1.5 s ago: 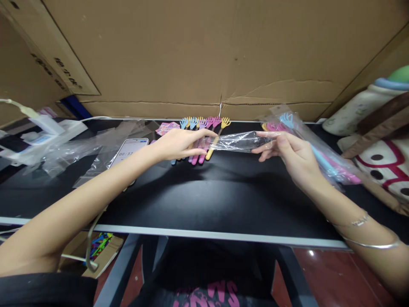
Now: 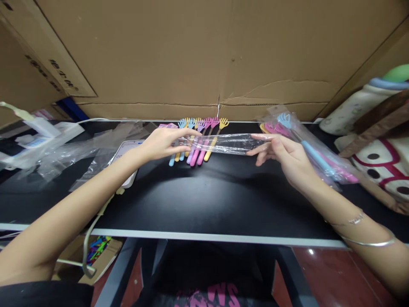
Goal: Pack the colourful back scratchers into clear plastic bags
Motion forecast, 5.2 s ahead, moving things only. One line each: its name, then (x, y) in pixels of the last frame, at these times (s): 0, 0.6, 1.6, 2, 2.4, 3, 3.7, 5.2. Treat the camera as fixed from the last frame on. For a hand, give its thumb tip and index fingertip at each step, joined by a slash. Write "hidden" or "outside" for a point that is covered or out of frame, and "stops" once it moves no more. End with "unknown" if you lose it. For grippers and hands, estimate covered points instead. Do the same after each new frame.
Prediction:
clear plastic bag: (219, 143) (216, 145) (214, 145) (214, 144) (216, 145) (215, 159) (209, 162) (209, 158)
yellow back scratcher: (214, 140) (214, 140) (214, 140) (214, 140) (214, 140) (214, 140) (214, 140) (253, 140)
left hand: (192, 147)/(197, 136) (188, 149)/(192, 140) (186, 149)/(190, 139) (186, 145)/(190, 135) (200, 145)/(211, 133) (214, 161)/(225, 154) (207, 162)/(218, 157) (206, 159)/(217, 152)
right hand: (270, 136)/(249, 137) (266, 141)/(246, 138) (265, 142)/(247, 140) (257, 147)/(241, 141) (246, 159)/(230, 145) (231, 189)/(216, 163) (227, 151)/(218, 144) (257, 143)/(263, 146)

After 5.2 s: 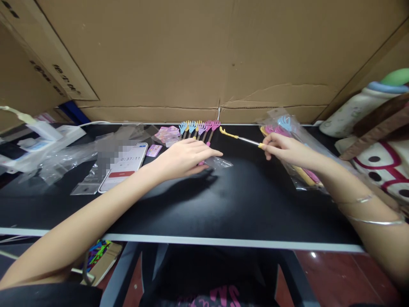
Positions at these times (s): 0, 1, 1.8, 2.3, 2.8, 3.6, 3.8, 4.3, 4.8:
clear plastic bag: (211, 161) (209, 161) (208, 161) (209, 161) (207, 162) (178, 147) (176, 145) (183, 147) (187, 154)
yellow back scratcher: (254, 143) (261, 161) (257, 161) (253, 162) (241, 163) (229, 161) (234, 158) (234, 157) (229, 160)
left hand: (207, 162)/(218, 155) (206, 161)/(216, 154) (205, 160)/(216, 154) (206, 160)/(216, 154) (208, 163)/(217, 156) (205, 169)/(218, 144) (201, 166)/(212, 144) (204, 159)/(211, 144) (208, 167)/(219, 151)
right hand: (258, 146)/(264, 149) (276, 166)/(266, 164) (271, 165)/(261, 164) (264, 163)/(258, 165) (250, 165)/(246, 166) (239, 165)/(237, 163) (244, 162)/(242, 160) (246, 161)/(243, 157) (241, 164)/(237, 162)

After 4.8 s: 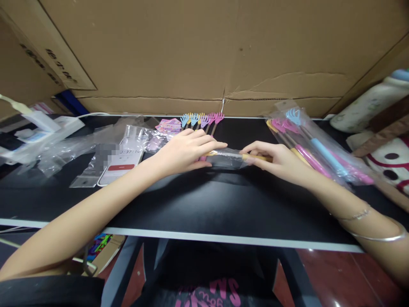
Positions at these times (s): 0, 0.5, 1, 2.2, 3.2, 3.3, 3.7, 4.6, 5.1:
clear plastic bag: (189, 148) (194, 142) (204, 152) (214, 155) (213, 155) (213, 155) (216, 152) (215, 152) (215, 142)
yellow back scratcher: (234, 155) (236, 150) (232, 156) (231, 155) (231, 155) (230, 155) (228, 154) (217, 153) (214, 146)
left hand: (211, 162)/(222, 145) (201, 148)/(209, 134) (208, 153)/(214, 144) (207, 155)/(220, 148) (202, 155)/(210, 145) (202, 155)/(209, 146) (197, 153)/(202, 145) (200, 155)/(205, 143) (196, 149)/(202, 137)
right hand: (246, 160)/(242, 157) (249, 155)/(246, 152) (251, 166)/(242, 157) (249, 163)/(242, 150) (250, 164)/(246, 153) (249, 164)/(245, 154) (253, 164)/(248, 154) (248, 156)/(247, 151) (261, 143)/(252, 141)

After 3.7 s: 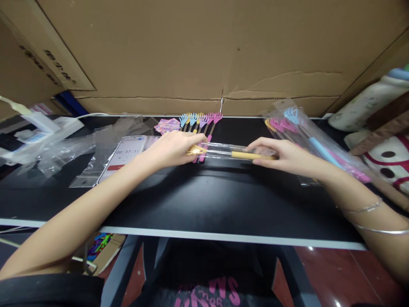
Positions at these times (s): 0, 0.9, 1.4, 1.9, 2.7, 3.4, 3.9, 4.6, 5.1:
clear plastic bag: (214, 152) (214, 152) (214, 142) (216, 147) (215, 148) (211, 143) (213, 146) (237, 136) (233, 150)
yellow back scratcher: (227, 153) (216, 153) (212, 145) (209, 150) (208, 151) (205, 145) (209, 149) (238, 131) (235, 149)
left hand: (196, 153)/(201, 144) (198, 155)/(204, 142) (195, 148)/(200, 137) (198, 153)/(203, 142) (208, 155)/(205, 152) (205, 152)/(201, 148) (204, 154)/(202, 148) (230, 123)/(233, 123) (233, 141)/(237, 139)
right hand: (251, 163)/(247, 153) (246, 155)/(245, 150) (258, 142)/(250, 140) (256, 145)/(238, 145) (253, 142)/(243, 142) (263, 138)/(257, 135) (256, 140)/(253, 143) (263, 160)/(260, 162) (237, 175)/(239, 176)

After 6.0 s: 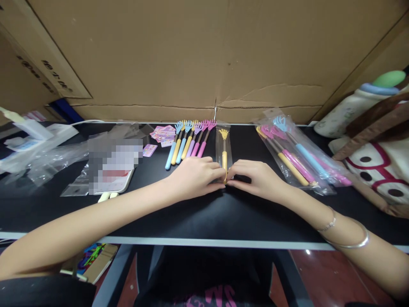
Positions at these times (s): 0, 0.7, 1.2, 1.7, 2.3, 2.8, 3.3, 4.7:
left hand: (223, 186)/(216, 180) (222, 175)/(217, 175) (220, 173)/(214, 175) (215, 173)/(216, 174) (215, 176)/(218, 177) (214, 182)/(216, 179) (217, 180)/(213, 177) (219, 178)/(205, 170)
right hand: (228, 181)/(229, 184) (226, 178)/(229, 178) (225, 176)/(230, 177) (227, 174)/(227, 175) (233, 177)/(228, 181) (237, 181)/(231, 181) (229, 180)/(231, 180) (225, 178)/(225, 176)

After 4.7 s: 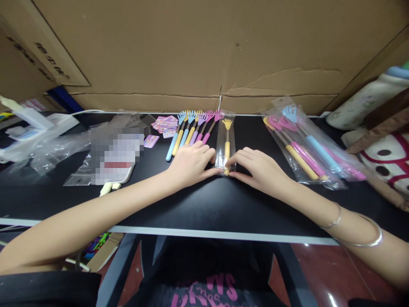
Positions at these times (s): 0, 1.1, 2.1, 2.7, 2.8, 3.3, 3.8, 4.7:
clear plastic bag: (226, 145) (229, 145) (243, 133) (239, 138) (240, 138) (243, 137) (236, 138) (230, 128)
yellow back scratcher: (228, 147) (229, 147) (241, 135) (235, 140) (235, 140) (239, 140) (233, 138) (230, 131)
left hand: (223, 170)/(209, 163) (218, 165)/(220, 164) (239, 154)/(246, 158) (244, 157)/(240, 164) (246, 156)/(241, 163) (241, 158)/(240, 151) (244, 154)/(228, 174) (237, 170)/(224, 168)
right hand: (229, 171)/(230, 169) (229, 167)/(232, 169) (231, 164)/(235, 158) (238, 151)/(237, 150) (237, 154)/(238, 150) (240, 152)/(245, 144) (239, 159)/(240, 147) (233, 161)/(234, 147)

